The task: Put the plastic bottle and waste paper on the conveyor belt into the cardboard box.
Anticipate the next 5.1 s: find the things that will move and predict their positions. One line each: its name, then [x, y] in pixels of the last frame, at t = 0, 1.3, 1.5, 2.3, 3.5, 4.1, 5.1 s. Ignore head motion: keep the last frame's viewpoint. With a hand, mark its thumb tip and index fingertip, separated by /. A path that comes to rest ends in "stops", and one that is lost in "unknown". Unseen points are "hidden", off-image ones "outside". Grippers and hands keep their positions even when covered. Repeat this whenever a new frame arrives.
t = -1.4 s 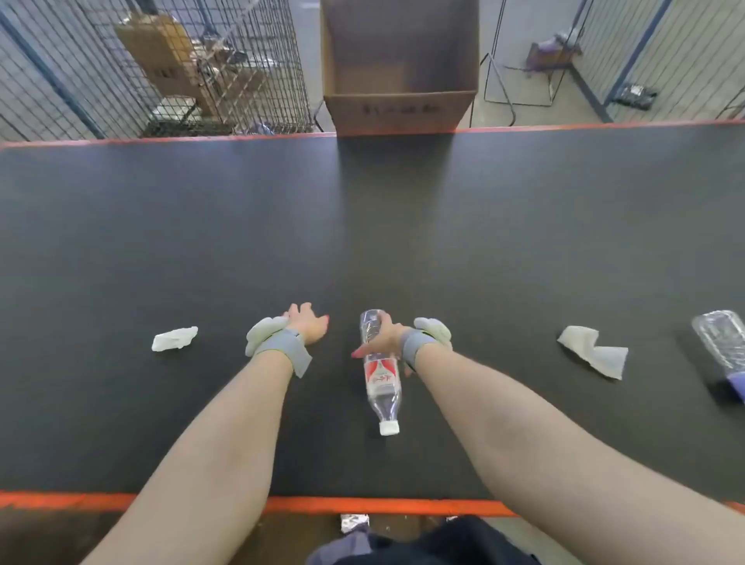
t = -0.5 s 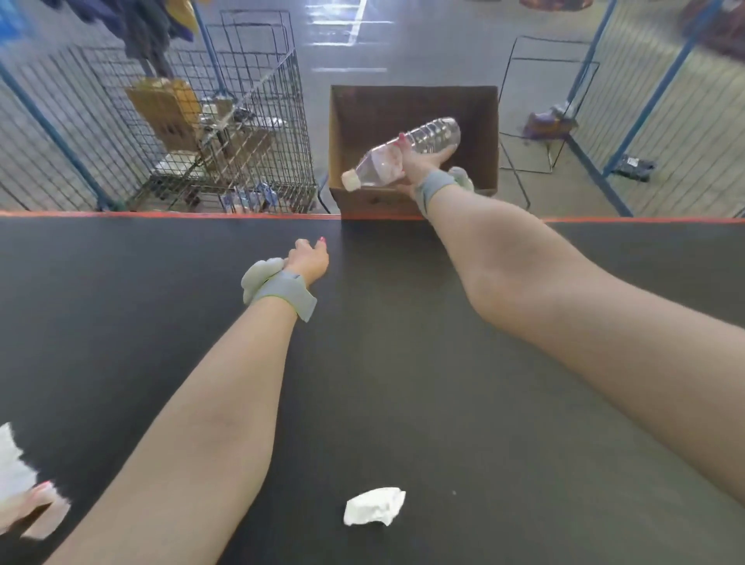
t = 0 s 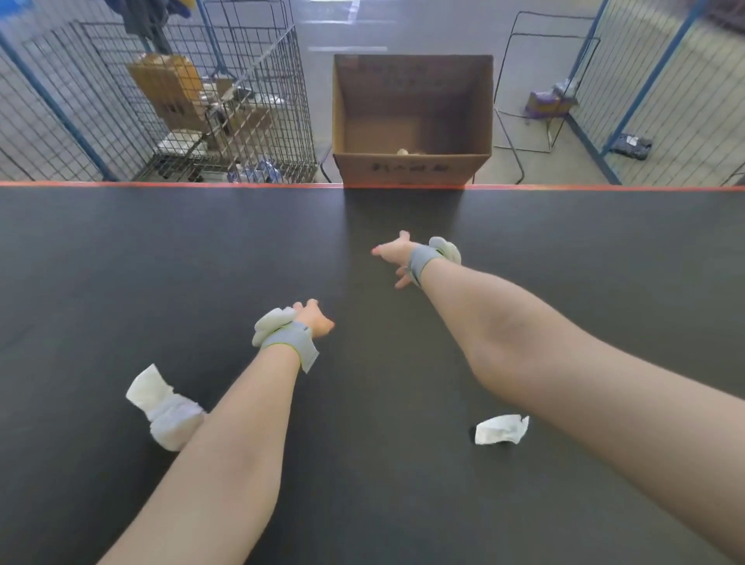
wide bottle with yellow cap: hidden hidden outside outside [384, 83] [379, 153] [379, 153]
left hand: [330, 323]/[311, 305] [309, 458]/[292, 416] [303, 461]/[291, 415] [236, 451]/[224, 408] [407, 125]/[380, 121] [359, 284]/[329, 274] [337, 438]/[314, 408]
right hand: [376, 247]/[401, 242] [370, 425]/[380, 382] [353, 450]/[362, 402] [332, 439]/[332, 409] [401, 170]/[423, 165] [382, 282]/[400, 263] [398, 446]/[419, 418]

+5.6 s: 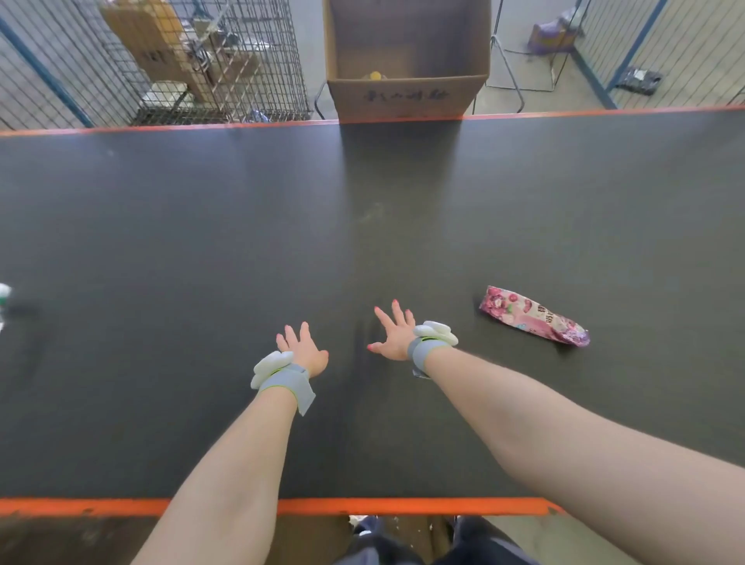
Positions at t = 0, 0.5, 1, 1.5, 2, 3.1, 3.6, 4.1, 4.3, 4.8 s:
square bottle with pale green and red label: [4, 303] [4, 303] [4, 303] [308, 155] [392, 5] hidden hidden hidden hidden hidden
left hand: [321, 350]/[299, 322] [322, 361]/[309, 343] [257, 359]/[223, 320] [320, 267]/[290, 267] [397, 25]/[364, 55] [357, 318]/[334, 297] [318, 355]/[297, 335] [271, 354]/[243, 325] [265, 359]/[245, 330] [293, 366]/[277, 336]
right hand: [371, 345]/[379, 309] [374, 357]/[382, 322] [356, 342]/[360, 308] [369, 301]/[375, 271] [393, 92]/[406, 69] [422, 321]/[413, 288] [387, 372]/[404, 336] [335, 359]/[344, 317] [318, 366]/[322, 319] [364, 337]/[376, 311]

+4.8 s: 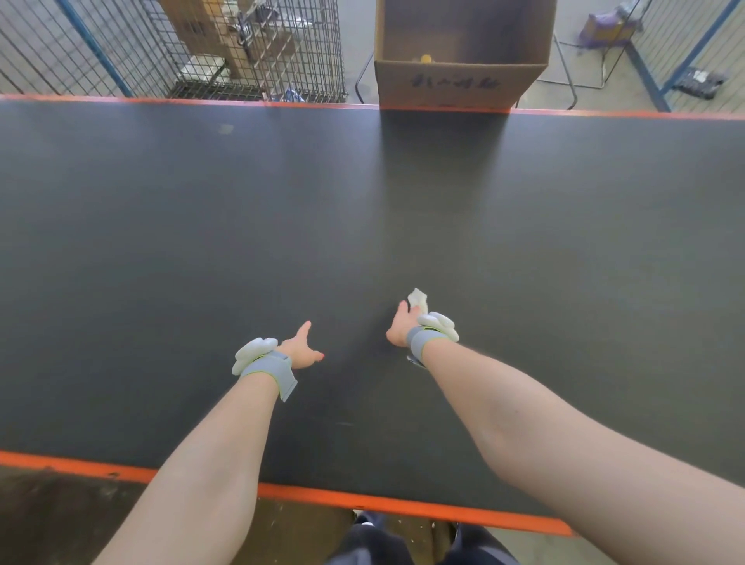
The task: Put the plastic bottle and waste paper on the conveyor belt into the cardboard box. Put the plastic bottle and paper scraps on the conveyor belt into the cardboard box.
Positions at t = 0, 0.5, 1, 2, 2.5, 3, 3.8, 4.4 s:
clear bottle with green label and green cap: hidden hidden hidden [32, 347] [32, 347] [291, 290] [433, 51] [433, 51]
left hand: [319, 353]/[305, 321] [326, 316]/[299, 287] [290, 354]/[258, 310] [287, 337]/[276, 303] [210, 375]/[176, 327] [306, 285]/[261, 266] [437, 72]/[405, 65] [359, 292]/[341, 264]
right hand: [393, 331]/[406, 305] [367, 309]/[387, 274] [359, 326]/[374, 292] [326, 328]/[330, 291] [302, 335]/[302, 298] [356, 287]/[360, 252] [440, 126]/[455, 98] [391, 279]/[405, 242]

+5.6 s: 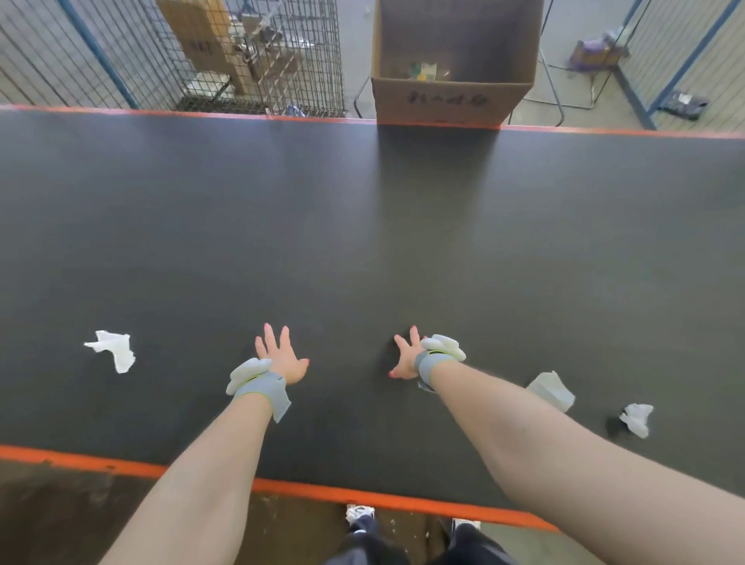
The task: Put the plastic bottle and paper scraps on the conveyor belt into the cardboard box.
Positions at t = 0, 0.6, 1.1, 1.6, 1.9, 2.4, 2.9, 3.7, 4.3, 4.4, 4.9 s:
left hand: [304, 359]/[281, 327] [261, 394]/[254, 362] [285, 355]/[277, 317] [281, 369]/[271, 351] [275, 355]/[262, 329] [230, 369]/[207, 343] [211, 390]/[186, 359] [200, 389]/[174, 358] [188, 390]/[152, 365] [183, 394]/[147, 367] [210, 352]/[175, 320]
right hand: [391, 373]/[398, 334] [331, 359]/[331, 316] [338, 348]/[339, 308] [363, 364]/[377, 331] [347, 342]/[341, 303] [294, 353]/[301, 307] [271, 361]/[272, 318] [254, 357]/[262, 310] [232, 369]/[236, 329] [239, 367]/[249, 331] [266, 323]/[273, 295]

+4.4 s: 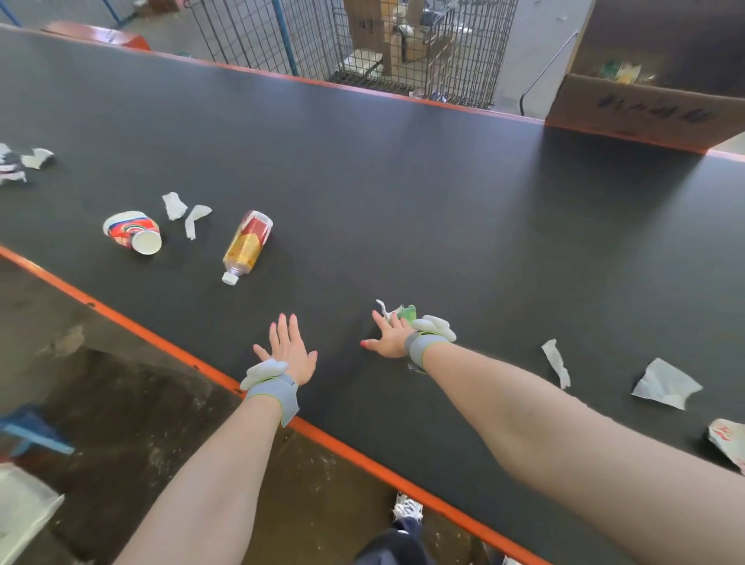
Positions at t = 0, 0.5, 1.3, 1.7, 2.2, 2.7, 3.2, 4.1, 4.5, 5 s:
bottle with red and yellow label: [247, 246] [247, 246] [568, 121] [711, 76] stops
left hand: [312, 350]/[289, 316] [339, 319]/[318, 280] [616, 106]/[575, 124] [621, 124]/[572, 122] [519, 288]/[498, 260] [493, 353]/[484, 315] [409, 375]/[385, 310] [456, 348]/[456, 317] [434, 347]/[431, 309] [421, 342]/[416, 307]
right hand: [364, 342]/[376, 310] [398, 309]/[408, 282] [581, 200]/[601, 186] [609, 176]/[629, 160] [548, 299]/[575, 270] [577, 379]/[593, 338] [472, 383]/[489, 324] [516, 398]/[509, 361] [493, 377]/[497, 336] [507, 366]/[504, 336]

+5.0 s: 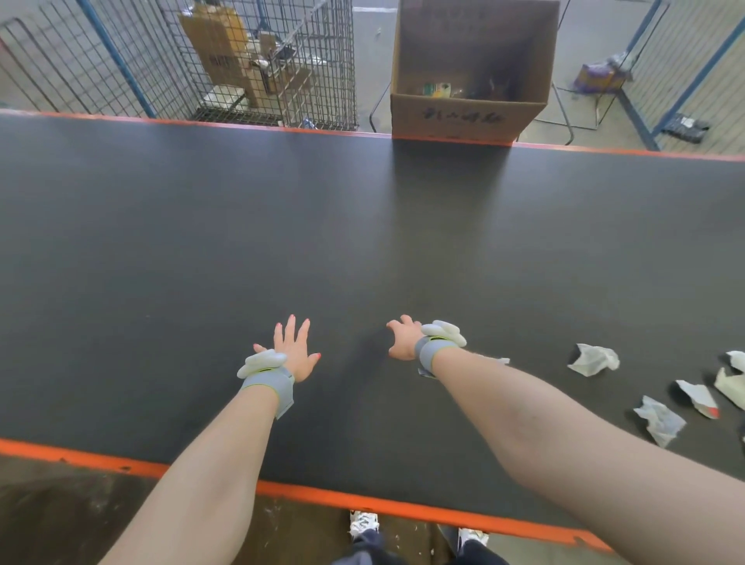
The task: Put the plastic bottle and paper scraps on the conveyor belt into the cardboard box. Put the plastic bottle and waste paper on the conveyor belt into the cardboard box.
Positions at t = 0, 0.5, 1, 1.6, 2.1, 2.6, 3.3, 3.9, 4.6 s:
clear bottle with blue label: hidden hidden hidden [12, 301] [12, 301] [12, 301] [313, 219] [443, 40] [469, 78]
bent white paper scrap: hidden hidden hidden [39, 301] [39, 301] [39, 301] [358, 278] [465, 216] [465, 216]
left hand: [315, 353]/[305, 321] [331, 350]/[321, 317] [308, 359]/[296, 327] [271, 369]/[255, 335] [225, 380]/[197, 349] [188, 349]/[170, 332] [295, 299]/[286, 281] [369, 202]/[359, 191] [335, 339]/[330, 296]
right hand: [396, 351]/[391, 326] [411, 352]/[417, 315] [387, 353]/[391, 318] [366, 357]/[368, 320] [315, 363]/[316, 324] [256, 335]/[259, 300] [320, 298]/[333, 260] [430, 47]/[452, 55] [372, 315]/[378, 275]

